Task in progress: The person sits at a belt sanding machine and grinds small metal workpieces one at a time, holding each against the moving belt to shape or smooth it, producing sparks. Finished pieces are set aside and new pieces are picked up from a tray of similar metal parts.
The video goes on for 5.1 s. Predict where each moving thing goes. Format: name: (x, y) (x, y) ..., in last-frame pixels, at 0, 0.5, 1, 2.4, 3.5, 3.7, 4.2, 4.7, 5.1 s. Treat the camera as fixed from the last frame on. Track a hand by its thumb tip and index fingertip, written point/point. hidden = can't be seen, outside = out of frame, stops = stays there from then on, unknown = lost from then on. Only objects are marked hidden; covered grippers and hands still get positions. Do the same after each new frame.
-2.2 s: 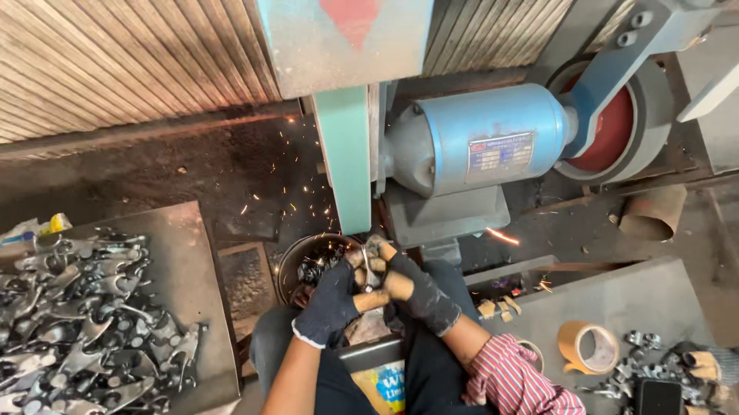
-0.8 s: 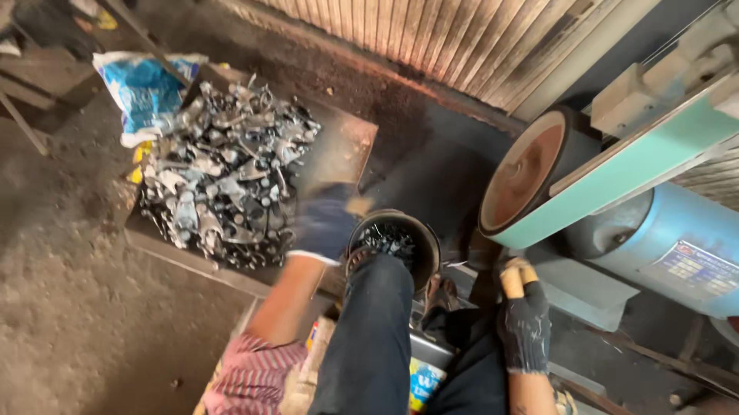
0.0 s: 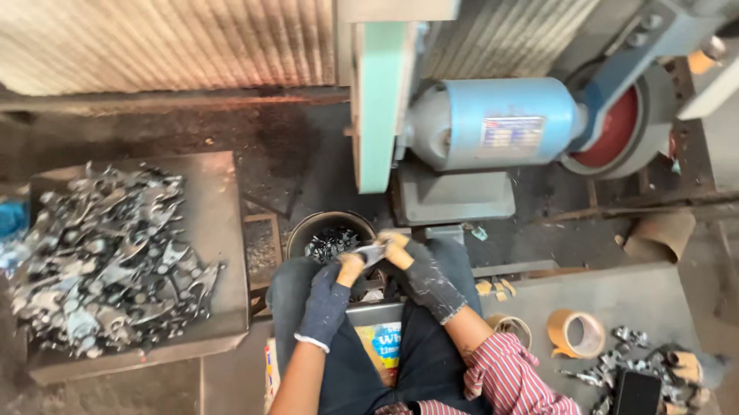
forked metal workpiece: (371, 252) (361, 211) (377, 208) (372, 212) (386, 205) (391, 206) (387, 211) (377, 217) (379, 234)
left hand: (359, 261)/(360, 256) (366, 216)/(360, 208) (377, 211)/(376, 209) (376, 218)/(362, 219) (384, 208)/(382, 205) (388, 208)/(385, 206) (385, 225)/(384, 214) (376, 218)/(385, 214) (383, 242)/(384, 224)
right hand: (389, 248)/(379, 238) (366, 205)/(357, 207) (387, 208)/(383, 207) (383, 203)/(366, 202) (393, 206)/(386, 203) (399, 204)/(392, 204) (388, 222)/(384, 217) (373, 236)/(367, 212) (370, 237)/(366, 227)

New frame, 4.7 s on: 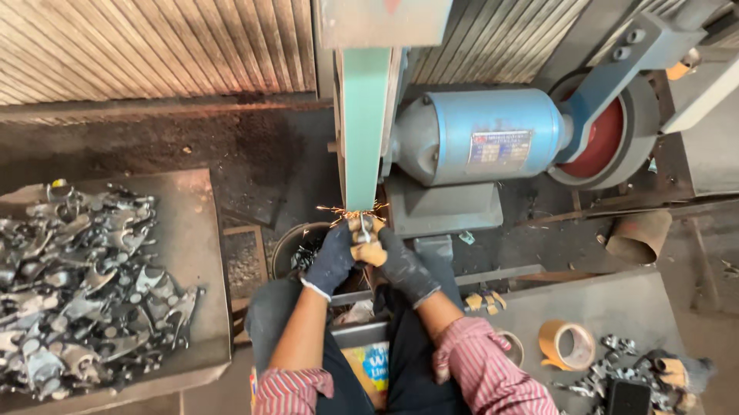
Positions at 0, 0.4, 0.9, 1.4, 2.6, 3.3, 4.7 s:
forked metal workpiece: (364, 232) (366, 248) (363, 258) (367, 230) (356, 221) (378, 214) hidden
forked metal workpiece: (185, 309) (185, 309) (185, 309) (185, 309) (185, 309) hidden (351, 224)
left hand: (363, 233)/(371, 228) (370, 256)/(371, 238) (364, 284)/(355, 244) (365, 238)/(372, 224) (352, 236)/(347, 230) (398, 221)/(396, 217) (355, 232)/(352, 231)
right hand: (360, 252)/(353, 228) (357, 253)/(352, 241) (361, 279)/(359, 259) (362, 261)/(357, 229) (360, 230)/(360, 227) (379, 229)/(379, 212) (358, 217)/(343, 224)

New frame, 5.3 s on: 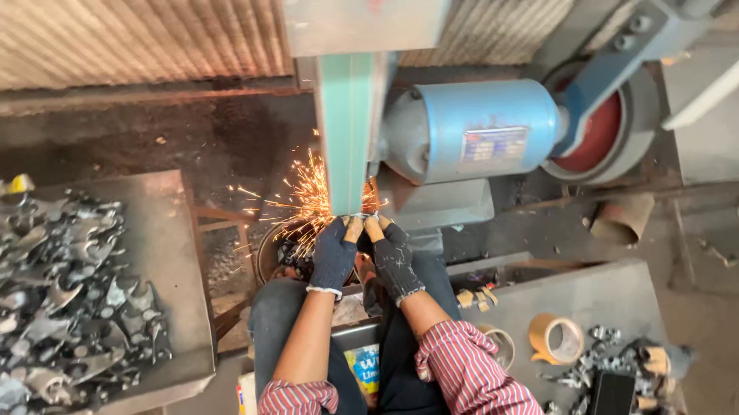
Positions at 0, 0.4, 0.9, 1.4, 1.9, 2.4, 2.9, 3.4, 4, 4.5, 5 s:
forked metal workpiece: (363, 216) (363, 213) (353, 231) (345, 219) (351, 223) (348, 216) (361, 213) (361, 218) (353, 233) (351, 226) (357, 271)
left hand: (355, 221)/(353, 217) (365, 217)/(362, 213) (353, 247)/(351, 235) (354, 228)/(349, 219) (350, 233)/(356, 227) (342, 220)/(343, 219) (362, 217)/(357, 214) (364, 225)/(362, 219) (362, 248)/(362, 224) (359, 239)/(362, 227) (375, 292)/(351, 247)
right hand: (365, 217)/(361, 214) (377, 217)/(370, 213) (359, 236)/(364, 217) (355, 221)/(355, 224) (352, 227)/(349, 226) (354, 219)/(348, 222) (373, 214)/(364, 208) (382, 226)/(375, 218) (353, 254)/(344, 226) (343, 233)/(338, 227) (361, 273)/(342, 266)

